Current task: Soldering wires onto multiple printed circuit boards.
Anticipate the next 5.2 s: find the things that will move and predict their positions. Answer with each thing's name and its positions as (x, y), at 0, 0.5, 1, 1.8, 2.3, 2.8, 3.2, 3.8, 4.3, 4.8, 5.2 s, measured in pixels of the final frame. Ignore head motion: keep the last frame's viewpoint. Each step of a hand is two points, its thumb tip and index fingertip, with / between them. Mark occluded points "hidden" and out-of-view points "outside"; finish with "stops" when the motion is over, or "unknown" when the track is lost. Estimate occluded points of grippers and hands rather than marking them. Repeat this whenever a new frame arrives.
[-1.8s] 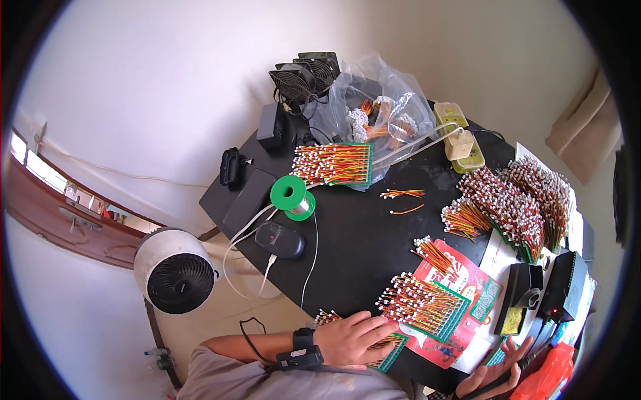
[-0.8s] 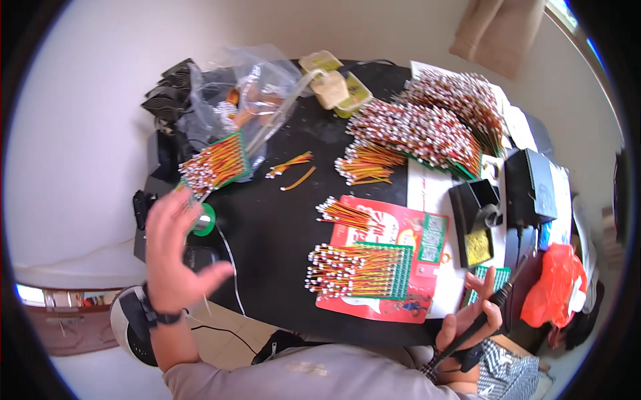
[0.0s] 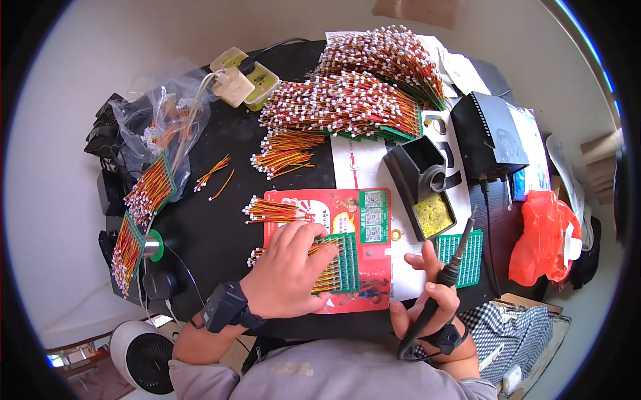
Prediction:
green circuit board with wires: (316, 265) (325, 278) stops
black soldering iron: (449, 275) (403, 261) (399, 259) (408, 259) (409, 261) (409, 265) (450, 253) (463, 250) (456, 285) (480, 276) (467, 274)
red and yellow wire with white plug: hidden hidden hidden hidden (277, 216) (278, 233) (316, 295) (302, 262) (304, 266) (304, 276) (308, 279)
left hand: (324, 292)/(334, 253) (340, 311)/(341, 276) (346, 308)/(341, 270) (267, 231)/(270, 217) (268, 232)/(266, 225) (250, 241)/(250, 239) (294, 274)/(303, 272) (314, 275)/(314, 272) (307, 274)/(305, 266) (314, 280)/(307, 276) (317, 282)/(311, 276)
right hand: (391, 298)/(424, 284) (372, 290)/(384, 272) (371, 290)/(379, 269) (378, 284)/(385, 269) (379, 285)/(385, 270) (378, 285)/(384, 269) (429, 283)/(458, 245) (443, 260)/(466, 232) (444, 281)/(451, 267) (498, 274)/(485, 265) (480, 278)/(473, 263)

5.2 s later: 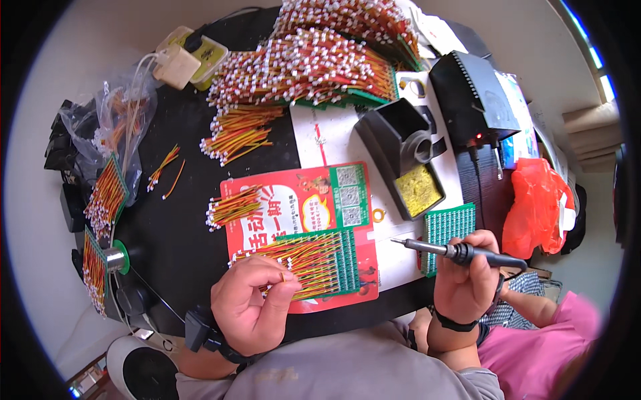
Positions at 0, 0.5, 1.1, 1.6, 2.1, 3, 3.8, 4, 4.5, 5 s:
black soldering iron: (463, 254) (429, 286) (407, 288) stops
red and yellow wire with white plug: (279, 279) (302, 269) (324, 258) (325, 258) (325, 259) (326, 269) (326, 262) stops
left hand: (291, 281)/(282, 276) (316, 285)/(327, 272) (317, 276)/(329, 260) (319, 277)/(328, 260) (321, 279)/(327, 263) (322, 283)/(333, 271) (323, 277)/(332, 263) stops
right hand: (480, 259)/(468, 241) (409, 309)/(433, 273) (388, 303)/(408, 272) (393, 304)/(408, 275) (383, 306)/(407, 277) stops

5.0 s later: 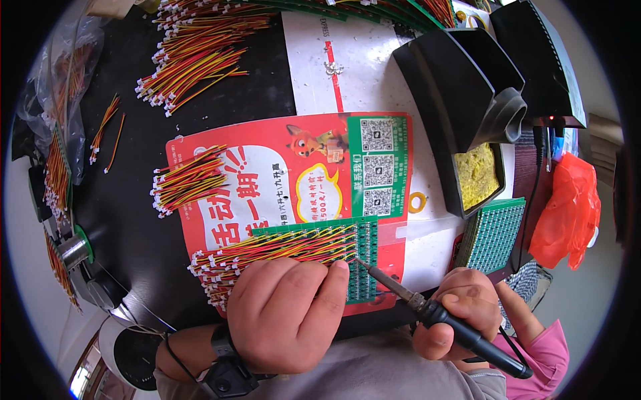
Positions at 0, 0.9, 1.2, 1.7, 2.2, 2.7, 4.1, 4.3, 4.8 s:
black soldering iron: (436, 315) (436, 315) (449, 317) (452, 306) (452, 308) (449, 314) (437, 318) (436, 317) (441, 322)
red and yellow wire with white plug: hidden hidden hidden (198, 196) (194, 213) (298, 304) (330, 262) stops
right hand: (404, 330)/(446, 302) (405, 333)/(447, 304) (431, 340)/(466, 303) (442, 325)/(467, 289) (436, 322)/(463, 293) (433, 332)/(458, 295) (406, 330)/(445, 304) (405, 329)/(445, 303) (409, 339)/(452, 309)

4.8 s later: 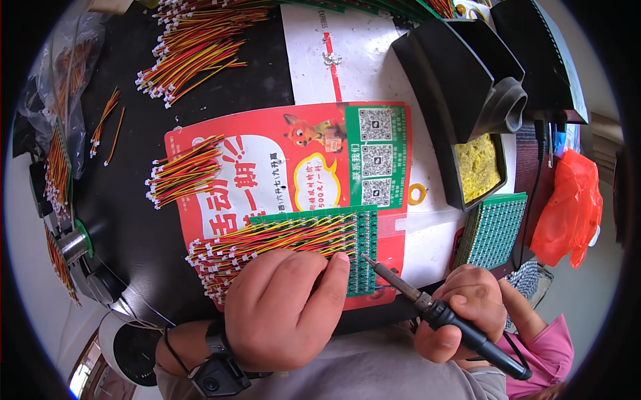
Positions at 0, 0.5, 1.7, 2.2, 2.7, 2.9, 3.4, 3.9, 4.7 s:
black soldering iron: (441, 316) (436, 316) (436, 315) (434, 314) (436, 314) (434, 313) (440, 314) (452, 307) (435, 328)
left hand: (318, 276)/(338, 255) (319, 278)/(338, 265) (329, 283)/(335, 266) (328, 282)/(334, 265) unknown
right hand: (407, 334)/(452, 302) (409, 327)/(449, 302) (410, 329)/(451, 302) (406, 328)/(446, 302) (411, 331)/(452, 300) (405, 330)/(448, 301) (415, 338)/(453, 303) (436, 320)/(464, 293) (398, 313)/(437, 298)

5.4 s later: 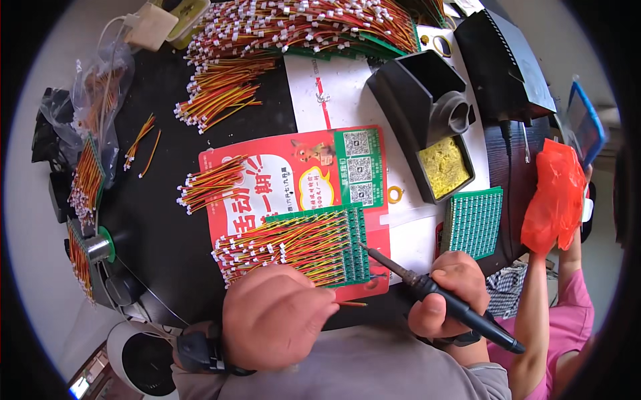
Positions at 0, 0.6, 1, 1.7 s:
red and yellow wire with white plug: (343, 303) (337, 274) (330, 256) (330, 257)
left hand: (318, 296)/(322, 293) (333, 294)/(344, 276) (321, 274)/(335, 258) (328, 275)/(333, 262)
right hand: (410, 296)/(436, 274) (410, 308)/(432, 281) (403, 308)/(433, 284) (397, 309)/(428, 286)

